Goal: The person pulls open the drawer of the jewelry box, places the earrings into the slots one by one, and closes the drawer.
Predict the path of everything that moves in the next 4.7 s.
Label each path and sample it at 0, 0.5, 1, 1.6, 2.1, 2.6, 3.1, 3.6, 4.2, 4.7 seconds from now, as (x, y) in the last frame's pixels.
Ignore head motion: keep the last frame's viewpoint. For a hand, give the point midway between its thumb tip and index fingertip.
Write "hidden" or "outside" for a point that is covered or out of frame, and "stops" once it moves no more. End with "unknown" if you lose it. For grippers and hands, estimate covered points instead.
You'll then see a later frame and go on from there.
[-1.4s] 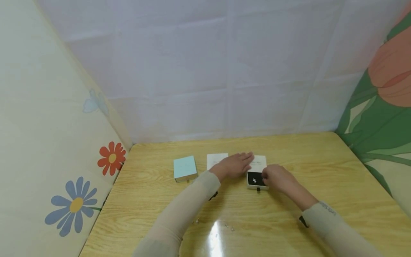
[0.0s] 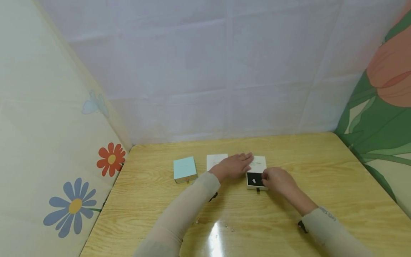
right hand: (267, 183) (268, 182) (268, 183) (268, 183) (272, 176) (265, 195) (261, 196) (262, 196) (260, 194) (259, 192)

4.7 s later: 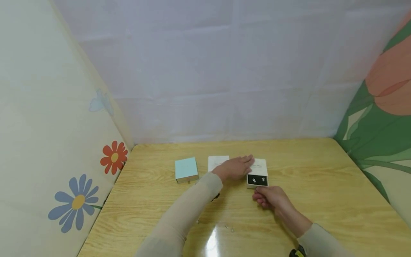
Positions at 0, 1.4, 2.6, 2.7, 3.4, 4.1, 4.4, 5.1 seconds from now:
right hand: (259, 194) (259, 188) (259, 185) stops

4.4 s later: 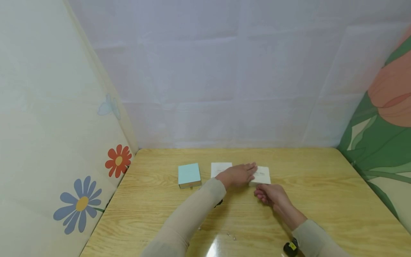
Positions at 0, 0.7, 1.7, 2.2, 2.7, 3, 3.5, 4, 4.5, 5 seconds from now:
right hand: (261, 191) (262, 190) (249, 189) (241, 188) (234, 188) (230, 189) (226, 188) (224, 188) (224, 190) (224, 191)

